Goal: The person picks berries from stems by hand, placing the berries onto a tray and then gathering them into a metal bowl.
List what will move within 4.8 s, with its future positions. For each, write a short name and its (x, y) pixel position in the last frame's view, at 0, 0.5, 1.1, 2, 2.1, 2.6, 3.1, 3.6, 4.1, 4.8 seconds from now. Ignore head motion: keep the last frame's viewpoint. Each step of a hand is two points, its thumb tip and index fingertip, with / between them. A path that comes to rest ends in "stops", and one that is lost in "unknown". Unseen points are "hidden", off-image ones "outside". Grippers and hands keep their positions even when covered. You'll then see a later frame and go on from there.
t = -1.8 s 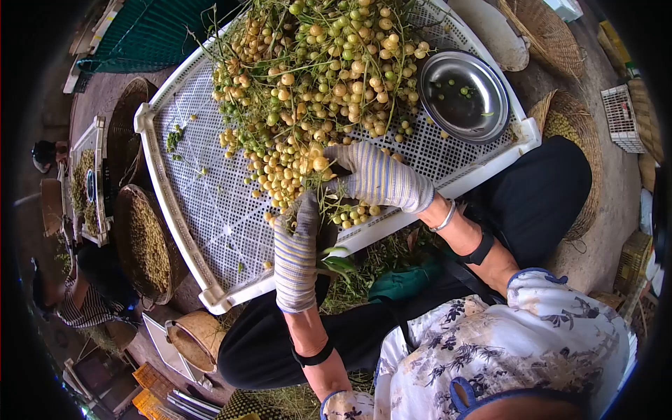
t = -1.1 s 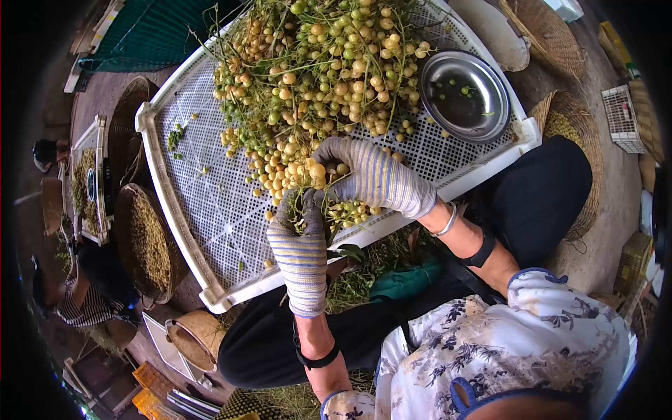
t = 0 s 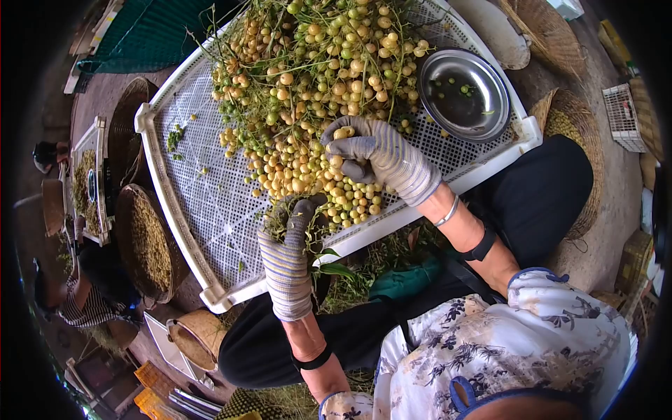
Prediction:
leafy berry stem bunch: (289, 218) (309, 219) (291, 224) (314, 232) (279, 305) hidden hidden hidden hidden hidden
yellow berry sprig: hidden hidden hidden hidden hidden hidden hidden (157, 41) (267, 207) (306, 216)
left hand: (302, 208)/(306, 198) (322, 223)/(314, 204) (310, 218)/(297, 205) (318, 233)/(312, 217) (279, 296)/(267, 266) (309, 376)/(285, 377) unknown
right hand: (334, 145)/(324, 141) (327, 204)/(306, 186) (323, 175)/(309, 168) (308, 203)/(298, 197) (315, 190)/(305, 176) (296, 44)/(293, 40) unknown

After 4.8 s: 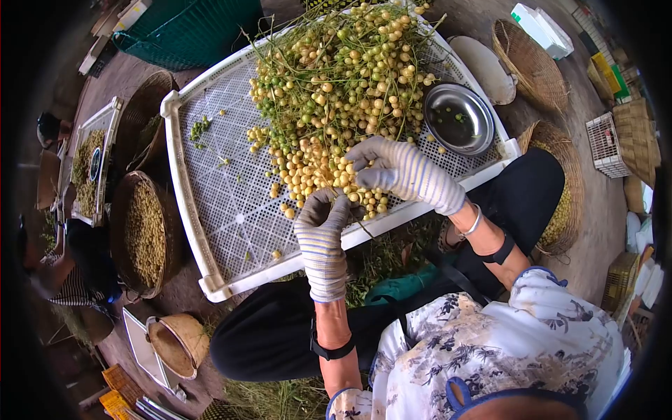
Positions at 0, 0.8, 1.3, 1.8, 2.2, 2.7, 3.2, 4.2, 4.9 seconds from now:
yellow berry sprig: (338, 189) (338, 188) (337, 188) (335, 191) (335, 192) (332, 186) (332, 188) (333, 193) (313, 194)
left hand: (343, 198)/(342, 195) (347, 202)/(343, 199) (340, 199)/(334, 192) (339, 200)/(331, 194) (336, 201)/(329, 194) (347, 198)/(339, 192) (344, 198)/(334, 195) (320, 195)/(320, 192) (308, 204)/(311, 187)
right hand: (357, 181)/(355, 160) (352, 189)/(345, 181) (353, 193)/(341, 185) (353, 185)/(344, 182) (350, 195)/(343, 185) (351, 193)/(346, 184) (351, 185)/(347, 176) (352, 171)/(348, 164) (359, 168)/(352, 158)

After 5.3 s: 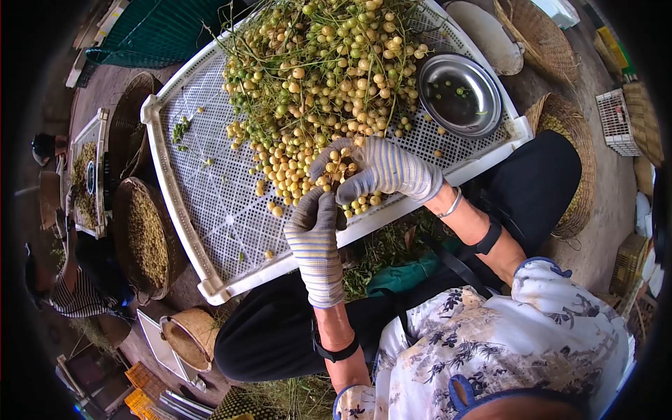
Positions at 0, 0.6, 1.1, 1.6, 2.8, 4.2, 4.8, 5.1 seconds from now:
yellow berry sprig: (333, 178) (333, 173) (329, 179) (329, 180) (329, 184) (324, 190) (326, 193) (328, 195)
right hand: (333, 195)/(318, 169) (338, 181)/(319, 163) (324, 190)/(322, 167) (335, 169)/(330, 168) (343, 160)/(329, 156) (330, 189)/(331, 176) (337, 176)/(335, 182) (345, 167)/(343, 180)

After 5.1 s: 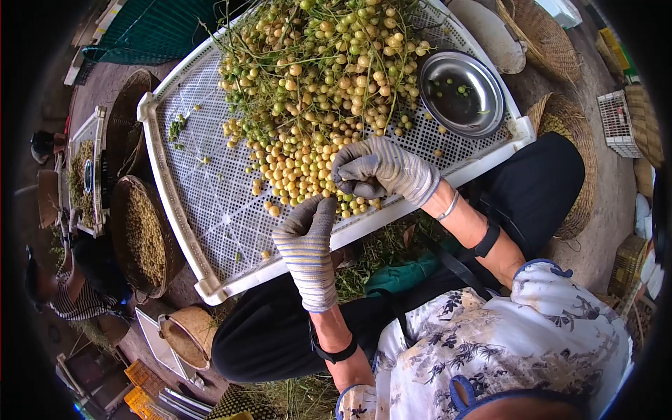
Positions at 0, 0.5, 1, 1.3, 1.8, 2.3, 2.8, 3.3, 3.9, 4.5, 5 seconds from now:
yellow berry sprig: (326, 195) (334, 201) (325, 199) (322, 200) (362, 234) hidden hidden hidden hidden hidden hidden
thin stem with yellow berries: hidden hidden hidden hidden hidden (354, 23) (333, 166) (318, 185) (325, 177) (338, 173) (347, 175)
left hand: (330, 203)/(324, 198) (338, 206)/(335, 203) (313, 195)/(322, 207) (303, 198)/(314, 213) (292, 194)/(306, 203) (319, 194)/(335, 176) (332, 187)/(356, 155) (318, 191)/(328, 181) (326, 202)/(334, 194) (342, 184)/(348, 187) (343, 183)/(351, 192)
right hand: (343, 168)/(341, 180) (339, 170)/(336, 175) (329, 197)/(328, 190) (335, 186)/(326, 184) (329, 187)/(326, 178) (350, 28)/(363, 19) (375, 219)/(376, 205) (358, 235)/(353, 185) (359, 164)/(348, 160) (349, 173)/(344, 166) (352, 160)/(346, 159)

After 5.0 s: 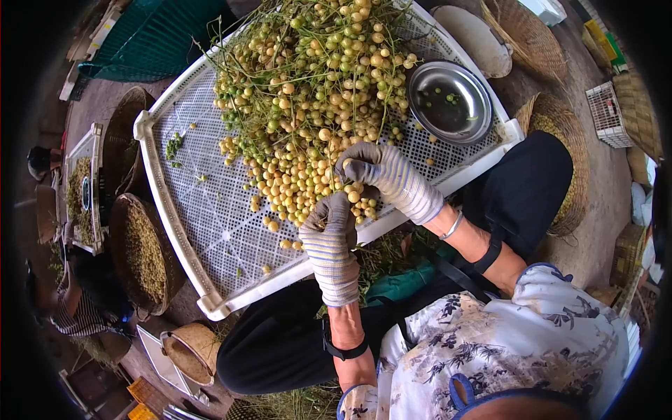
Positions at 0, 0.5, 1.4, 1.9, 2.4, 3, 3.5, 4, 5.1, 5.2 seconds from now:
thin stem with yellow berries: (342, 189) (332, 191) (322, 198) (336, 194) (326, 203) (332, 190) (331, 198) (346, 197) stops
left hand: (339, 197)/(347, 205) (335, 204)/(338, 218) (326, 203)/(333, 202) (327, 195)/(334, 191) (298, 206)/(319, 218) (326, 214)/(341, 212) (335, 212)/(343, 208) (353, 209)/(360, 212) (343, 209)/(342, 202) (342, 209)/(342, 203)
right hand: (346, 175)/(340, 173) (357, 157)/(345, 160) (360, 164)/(352, 167) (348, 175)/(343, 176) (350, 186)/(341, 187) (361, 182)/(344, 180) (361, 161)/(348, 165) (364, 181)/(346, 178) (368, 179)/(351, 192) (363, 181)/(350, 190)

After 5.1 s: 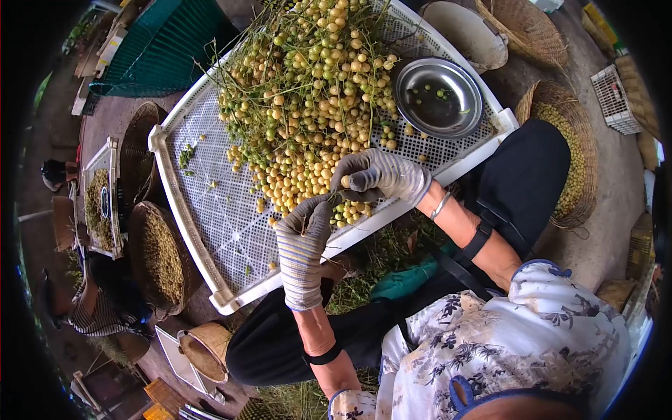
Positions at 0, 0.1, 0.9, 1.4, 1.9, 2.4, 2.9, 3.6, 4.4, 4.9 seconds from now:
thin stem with yellow berries: (330, 196) (328, 197) (356, 298) hidden hidden hidden hidden hidden hidden hidden
stem with yellow and green berries: hidden hidden hidden hidden hidden (332, 127) (311, 156) (303, 173) (300, 189) (295, 192)
left hand: (329, 205)/(331, 200) (328, 206)/(330, 200) (354, 253)/(357, 247) outside unknown
right hand: (348, 177)/(339, 190) (344, 179)/(338, 188) (358, 173)/(351, 177) (365, 118)/(374, 113) unknown

